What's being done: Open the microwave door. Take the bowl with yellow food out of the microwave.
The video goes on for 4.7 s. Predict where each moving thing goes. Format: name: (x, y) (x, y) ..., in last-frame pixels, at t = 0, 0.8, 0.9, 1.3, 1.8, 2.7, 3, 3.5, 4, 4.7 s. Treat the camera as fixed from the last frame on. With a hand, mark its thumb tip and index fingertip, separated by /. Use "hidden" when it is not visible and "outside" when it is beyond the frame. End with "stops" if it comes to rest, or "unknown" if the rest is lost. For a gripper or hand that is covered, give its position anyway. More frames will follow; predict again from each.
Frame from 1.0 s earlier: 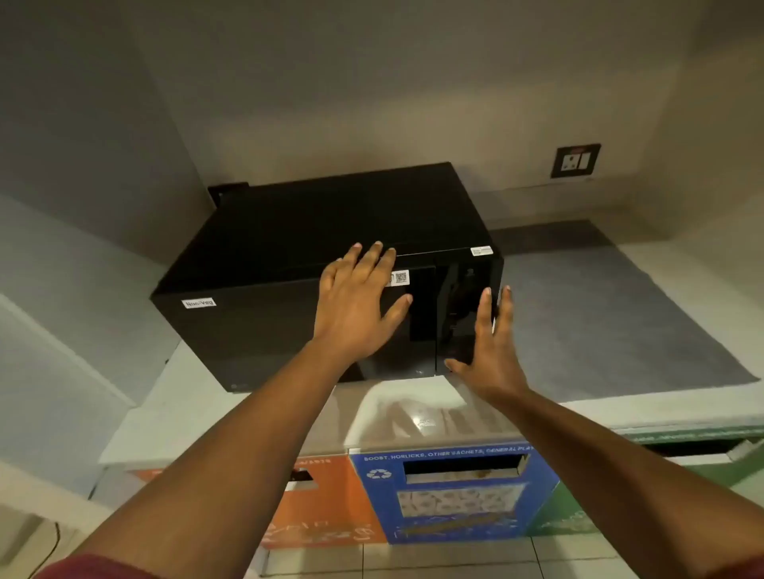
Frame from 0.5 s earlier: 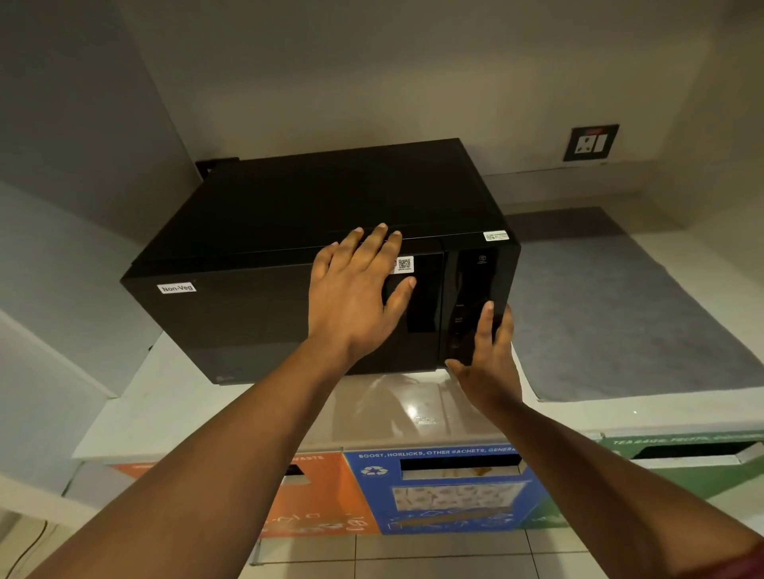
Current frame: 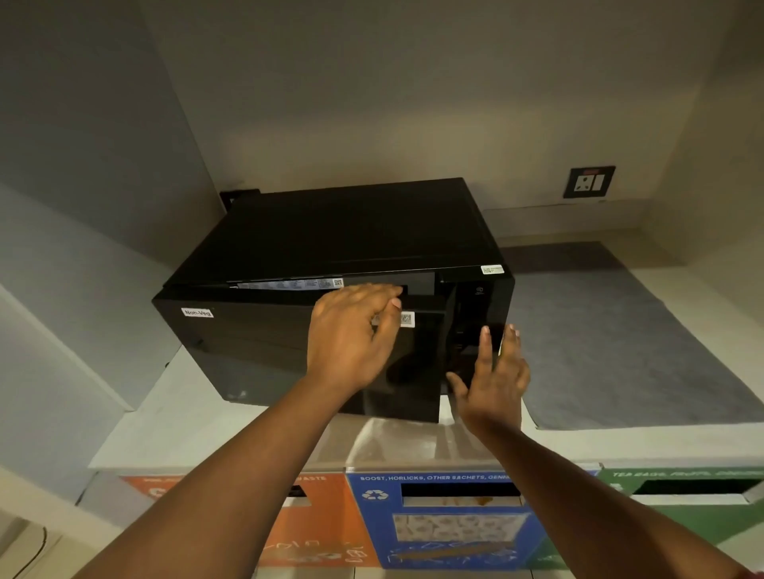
black microwave door: (304, 352) (268, 476) (236, 490) (165, 500) (137, 495) (139, 406) stops
glass bowl with yellow food: hidden (325, 305) (325, 305) (325, 305) (325, 305) (325, 305) (325, 305) (325, 305) (325, 313) (366, 372)
left hand: (392, 298)/(397, 290) (229, 386)/(197, 328) (211, 397)/(175, 335) (133, 401)/(143, 374) (122, 392)/(132, 370) (225, 348)/(223, 327) (270, 328)/(263, 318) (300, 304)/(314, 300) (299, 312)/(313, 309) (337, 370)/(345, 352)
right hand: (449, 376)/(486, 325) (407, 317)/(414, 263) (403, 318)/(411, 263) (400, 322)/(411, 263) (397, 324)/(410, 264) (341, 327)/(361, 298) (357, 311)/(354, 308) (348, 296)/(341, 295) (341, 305)/(329, 312) (405, 376)/(403, 352)

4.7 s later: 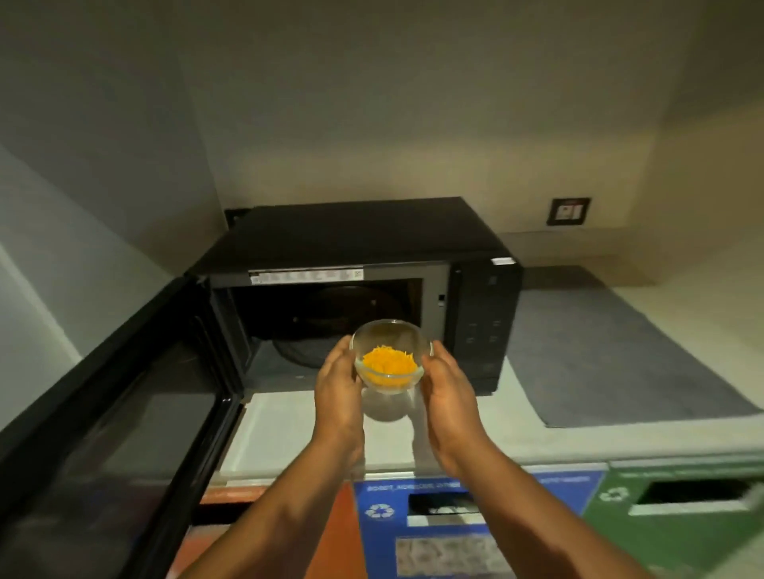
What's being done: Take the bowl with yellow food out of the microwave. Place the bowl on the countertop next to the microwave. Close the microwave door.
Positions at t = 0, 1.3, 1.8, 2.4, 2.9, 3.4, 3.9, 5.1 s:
black microwave door: (117, 444) (117, 444) (117, 444) (117, 444) (169, 465) (325, 422) (323, 351) (324, 348)
glass bowl with yellow food: (389, 356) (610, 342) (615, 341) (609, 347) stops
left hand: (362, 350)/(368, 336) (579, 339)/(582, 331) (595, 348)/(587, 342) (414, 281)/(426, 264) (175, 357)/(147, 308) (278, 303)/(238, 279) (402, 286)/(399, 252) (391, 284)/(402, 243)
right hand: (430, 355)/(424, 337) (649, 344)/(629, 343) (649, 346)/(657, 332) (494, 278)/(487, 253) (465, 287)/(466, 261) (460, 277)/(463, 276) (445, 287)/(453, 256) (448, 285)/(450, 255)

